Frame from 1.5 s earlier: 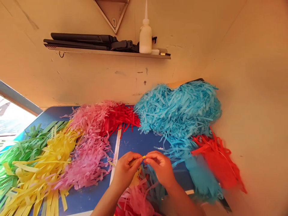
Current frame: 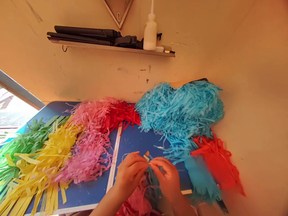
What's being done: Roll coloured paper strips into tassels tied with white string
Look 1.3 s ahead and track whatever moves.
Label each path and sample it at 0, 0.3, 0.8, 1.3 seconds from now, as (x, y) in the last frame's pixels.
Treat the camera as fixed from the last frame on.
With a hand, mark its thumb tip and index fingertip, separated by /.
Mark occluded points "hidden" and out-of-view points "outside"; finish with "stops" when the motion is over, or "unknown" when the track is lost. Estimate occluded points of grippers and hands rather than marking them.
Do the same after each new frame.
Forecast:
yellow paper tassel: (137, 163) (135, 162) (141, 168) (146, 175)
long white string: (218, 154) (220, 153) (224, 152) (229, 151)
right hand: (152, 164)/(149, 164) (152, 164)/(148, 164) (198, 152)/(193, 151) (224, 153)/(218, 153)

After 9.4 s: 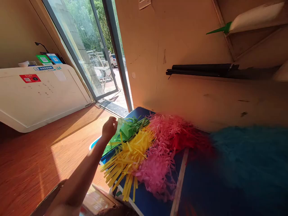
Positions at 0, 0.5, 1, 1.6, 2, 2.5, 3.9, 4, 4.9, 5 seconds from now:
light green paper tassel: (120, 125) (100, 107) (167, 104) (215, 202) (209, 193) (212, 180) (210, 190) stops
left hand: (117, 121)/(116, 119) (94, 103)/(90, 97) (166, 115)/(171, 105) (222, 193)/(220, 166) (201, 172)/(200, 175) (201, 189)/(214, 194) (199, 183)/(199, 184) (199, 180)/(197, 180) (200, 179)/(194, 180) (200, 179)/(194, 180)

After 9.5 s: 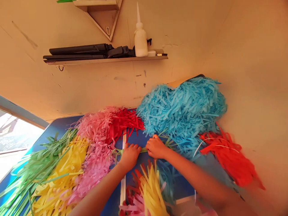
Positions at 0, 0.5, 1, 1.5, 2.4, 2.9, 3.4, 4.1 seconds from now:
left hand: (136, 152)/(140, 152) (135, 151)/(137, 152) (135, 149)/(134, 153) (135, 149)/(136, 148) (140, 147)/(141, 150) (137, 153)/(140, 153) (139, 153)/(139, 155) (140, 154)/(146, 151)
right hand: (149, 150)/(149, 150) (151, 147)/(151, 148) (150, 145)/(152, 146) (150, 145)/(150, 144) (143, 148)/(145, 147) (153, 147)/(154, 149) (155, 148)/(156, 150) (155, 148)/(156, 149)

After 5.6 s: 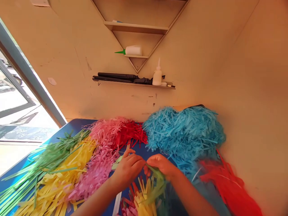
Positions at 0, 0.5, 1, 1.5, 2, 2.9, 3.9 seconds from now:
light green paper tassel: (154, 175) (148, 181) (155, 193) (157, 194) (126, 181) (144, 187) (146, 191)
left hand: (142, 164)/(145, 166) (145, 176)/(143, 181) (144, 179)/(153, 177) (151, 184)/(157, 184) (121, 157)/(122, 159) (150, 175)/(152, 178) (153, 183)/(155, 183)
right hand: (147, 162)/(147, 171) (149, 177)/(150, 184) (152, 186)/(153, 187) (154, 186)/(156, 183) (165, 154)/(162, 153) (156, 176)/(154, 176) (159, 183)/(157, 179)

